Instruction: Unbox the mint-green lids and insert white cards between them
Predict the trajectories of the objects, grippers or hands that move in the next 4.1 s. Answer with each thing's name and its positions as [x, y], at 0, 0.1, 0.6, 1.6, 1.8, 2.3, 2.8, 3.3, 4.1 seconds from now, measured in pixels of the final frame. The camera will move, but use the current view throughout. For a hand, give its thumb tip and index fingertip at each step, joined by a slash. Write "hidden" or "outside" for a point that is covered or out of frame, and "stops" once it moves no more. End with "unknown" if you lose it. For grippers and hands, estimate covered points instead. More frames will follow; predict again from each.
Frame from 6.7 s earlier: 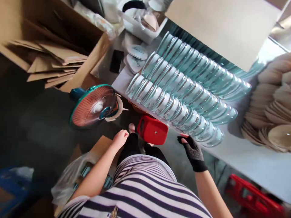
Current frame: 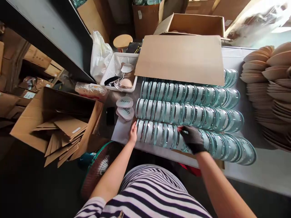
row of mint-green lids: [189, 139] [185, 138] [181, 140] [185, 139] stops
left hand: [134, 125]/[135, 122] [135, 125]/[137, 121] [136, 124]/[138, 120] [145, 129]/[146, 124] [145, 129]/[146, 124] [151, 134]/[152, 126] [154, 135]/[155, 128] [153, 135]/[154, 127] [164, 142]/[166, 132]
right hand: [179, 131]/[178, 131] [152, 125]/[153, 125] [138, 130]/[140, 128] [148, 125]/[150, 125] [149, 136]/[151, 136] [159, 131]/[160, 131] [157, 125]/[160, 123] [155, 149]/[156, 146] [168, 132]/[168, 129]

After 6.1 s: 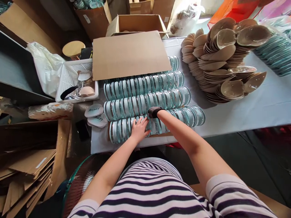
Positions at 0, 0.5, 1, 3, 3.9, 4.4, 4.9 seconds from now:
row of mint-green lids: [156, 125] [157, 124] [156, 124] [156, 124] [156, 125] [153, 124] [150, 125]
left hand: [150, 129]/[149, 120] [150, 129]/[148, 120] [150, 129]/[148, 120] [155, 130]/[157, 120] [167, 128]/[166, 117] [174, 128]/[174, 116] [175, 127]/[175, 115]

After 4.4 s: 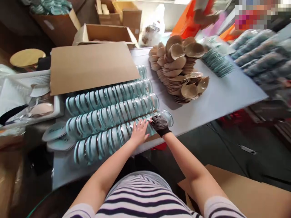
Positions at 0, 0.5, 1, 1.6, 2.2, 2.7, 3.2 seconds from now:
left hand: [147, 135]/[146, 123] [148, 133]/[147, 121] [148, 134]/[147, 123] [157, 128]/[154, 120] [156, 128]/[154, 120] [164, 127]/[162, 118] [165, 127]/[162, 117]

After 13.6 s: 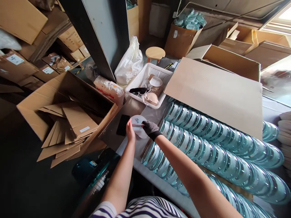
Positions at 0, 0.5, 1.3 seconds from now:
stack of white oval printed cards: [139, 124] [197, 168] outside
left hand: [130, 123]/[131, 119] [171, 149]/[165, 153] [149, 179]/[146, 181]
right hand: [143, 126]/[142, 123] [206, 178]/[200, 169] outside

